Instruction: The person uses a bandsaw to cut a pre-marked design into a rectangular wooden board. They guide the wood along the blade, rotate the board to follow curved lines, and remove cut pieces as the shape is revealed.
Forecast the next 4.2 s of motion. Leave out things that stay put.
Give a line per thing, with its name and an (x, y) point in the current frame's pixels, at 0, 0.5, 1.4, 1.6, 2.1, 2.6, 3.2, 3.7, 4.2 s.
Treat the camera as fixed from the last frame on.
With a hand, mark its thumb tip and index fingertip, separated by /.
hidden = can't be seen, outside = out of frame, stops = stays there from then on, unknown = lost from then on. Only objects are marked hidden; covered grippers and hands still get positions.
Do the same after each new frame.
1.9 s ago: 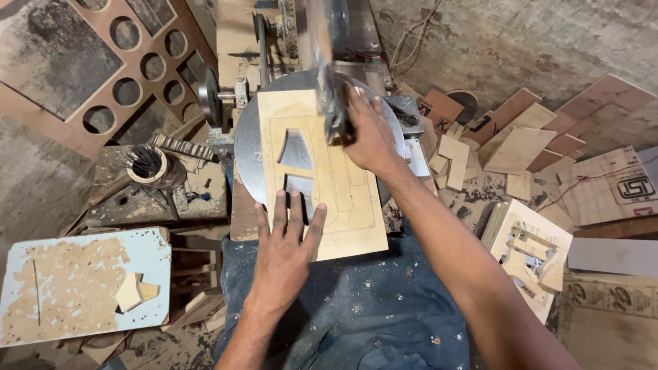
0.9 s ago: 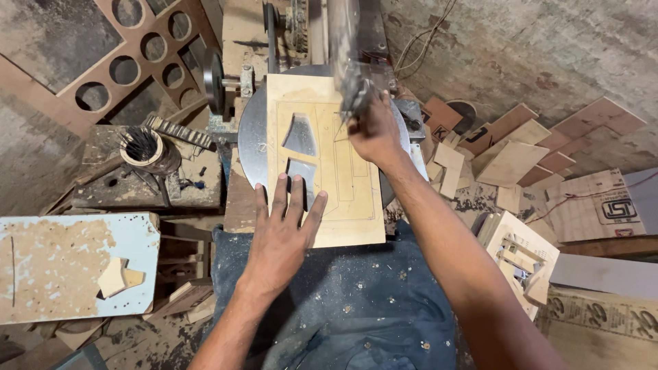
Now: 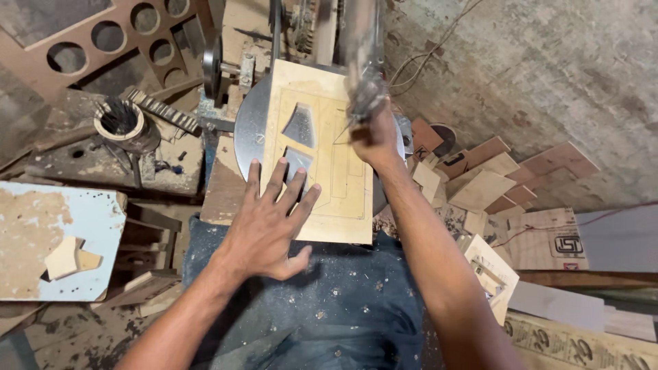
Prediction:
rectangular wooden board with marked pattern and cutouts: (319, 154) (320, 151) (321, 143) (320, 141) (320, 139) (320, 135) (320, 130) (322, 125) (324, 118)
left hand: (306, 249)/(312, 185) (324, 236)/(308, 178) (323, 226)/(309, 169) (322, 223)/(308, 168) (323, 220)/(308, 163) (322, 215)/(309, 160) (321, 210)/(310, 155) (324, 204)/(310, 150) (324, 199)/(311, 143)
right hand: (359, 131)/(367, 82) (359, 129)/(364, 84) (351, 97)/(350, 95) (358, 109)/(356, 102) (374, 75)/(361, 70) (366, 81)/(367, 60) (380, 82)/(365, 71) (370, 74)/(370, 53) (360, 71)/(370, 42)

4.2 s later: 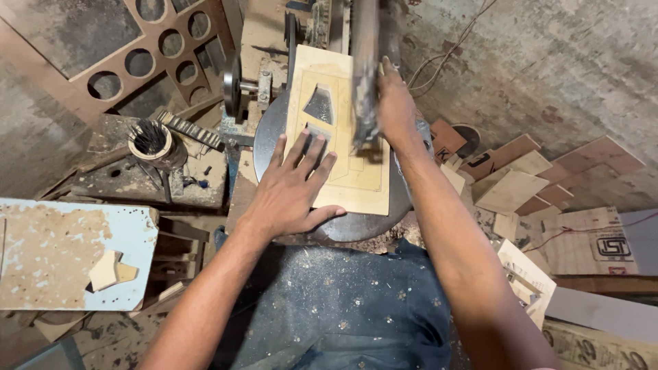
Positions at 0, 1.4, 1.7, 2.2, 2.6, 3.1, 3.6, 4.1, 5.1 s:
rectangular wooden board with marked pattern and cutouts: (340, 129) (342, 119) (342, 116) (340, 114) (339, 113) (331, 118) (318, 121) (310, 126) (295, 139)
left hand: (343, 210)/(328, 154) (346, 195)/(333, 139) (348, 193)/(334, 139) (348, 190)/(334, 136) (344, 190)/(333, 134) (343, 192)/(327, 137) (348, 192)/(315, 144) (340, 210)/(318, 158) (349, 232)/(326, 159)
right hand: (374, 80)/(383, 51) (375, 72)/(381, 55) (388, 66)/(379, 56) (379, 62)/(380, 49) (401, 59)/(395, 45) (348, 185)/(384, 159) (358, 183)/(383, 153) (363, 178)/(382, 146) (368, 157)/(370, 137)

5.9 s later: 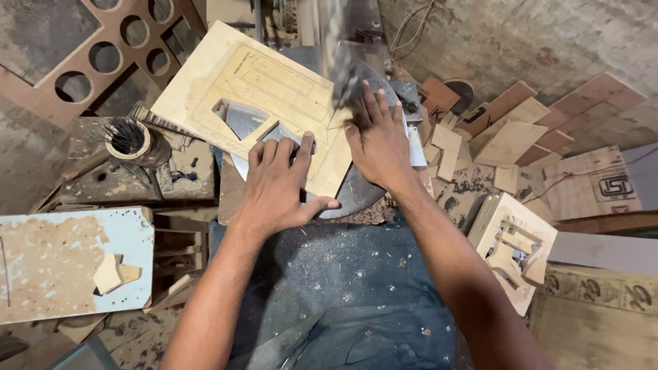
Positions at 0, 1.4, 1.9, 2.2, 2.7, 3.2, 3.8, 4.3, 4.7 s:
rectangular wooden board with marked pattern and cutouts: (267, 113) (268, 101) (266, 98) (265, 101) (269, 105) (260, 111) (257, 159) (322, 197) (325, 196)
left hand: (339, 206)/(305, 134) (339, 192)/(304, 121) (338, 188)/(304, 121) (341, 189)/(304, 122) (167, 89)/(145, 71) (156, 135)/(160, 132) (206, 246)/(204, 242) (396, 340)/(396, 329) (305, 276)/(319, 226)
right hand: (350, 128)/(354, 99) (349, 117)/(351, 86) (348, 113)/(355, 79) (339, 157)/(346, 135) (336, 165)/(345, 135) (343, 161)/(347, 133) (343, 150)/(345, 120) (341, 134)/(334, 118) (339, 132)/(333, 115)

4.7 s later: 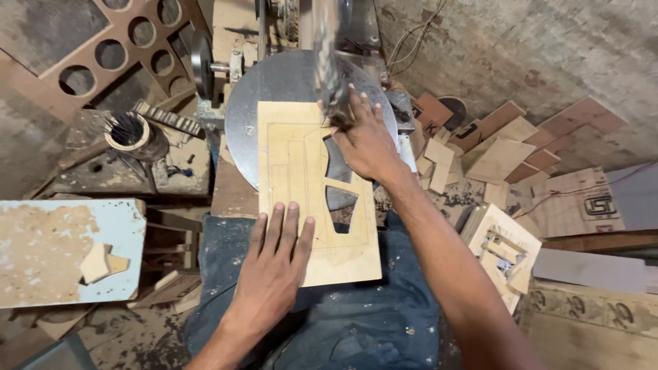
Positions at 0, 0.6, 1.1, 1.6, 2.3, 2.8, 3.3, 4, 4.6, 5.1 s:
rectangular wooden board with marked pattern and cutouts: (317, 192) (319, 189) (318, 193) (321, 189) (321, 187) (318, 183) (317, 181) (316, 175) (318, 172) (317, 168)
left hand: (293, 268)/(309, 219) (301, 256)/(306, 219) (299, 257)/(306, 221) (304, 254)/(309, 218) (299, 251)/(308, 214) (302, 246)/(306, 210) (296, 239)/(306, 205) (297, 234)/(304, 199) (299, 229)/(306, 194) (289, 224)/(306, 190)
right hand: (333, 133)/(328, 117) (334, 129)/(327, 108) (330, 130)/(324, 114) (332, 128)/(319, 100) (334, 127)/(331, 116) (329, 121)/(329, 88) (329, 119)/(332, 103) (328, 119)/(328, 113) (333, 114)/(330, 107) (336, 115)/(333, 102)

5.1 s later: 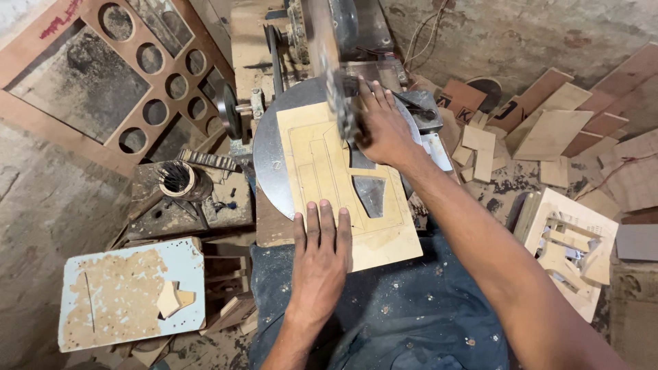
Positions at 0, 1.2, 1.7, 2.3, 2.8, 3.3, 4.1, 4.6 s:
rectangular wooden board with marked pattern and cutouts: (347, 186) (344, 177) (346, 170) (344, 165) (343, 163) (342, 160) (346, 155) (345, 150)
left hand: (328, 245)/(339, 210) (330, 232)/(343, 201) (326, 230)/(341, 195) (326, 224)/(341, 189) (326, 220)/(337, 186) (317, 216)/(336, 182) (367, 235)/(315, 190) (364, 229)/(315, 184)
right hand: (358, 130)/(353, 117) (360, 132)/(344, 98) (368, 133)/(356, 89) (379, 125)/(356, 83) (358, 105)/(343, 80) (365, 113)/(345, 84) (369, 99)/(358, 57) (365, 85)/(367, 62)

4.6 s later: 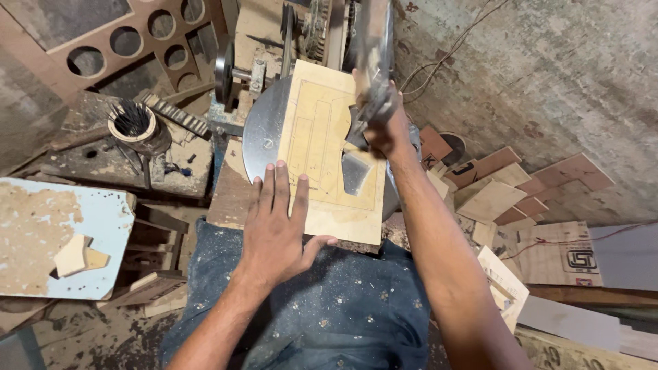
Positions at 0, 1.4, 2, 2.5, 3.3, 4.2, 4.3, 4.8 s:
rectangular wooden board with marked pattern and cutouts: (334, 153) (333, 143) (331, 138) (331, 134) (335, 129) (336, 122) stops
left hand: (335, 236)/(300, 176) (332, 222)/(324, 172) (329, 217)/(322, 165) (331, 211)/(322, 161) (332, 206)/(324, 154) (335, 197)/(326, 146) (334, 197)/(326, 146) (334, 192)/(328, 145)
right hand: (368, 99)/(377, 78) (372, 91)/(371, 75) (359, 94)/(356, 66) (361, 91)/(359, 64) (366, 80)/(380, 47) (368, 71)/(370, 49) (367, 72)/(367, 51) (365, 77)/(365, 56)

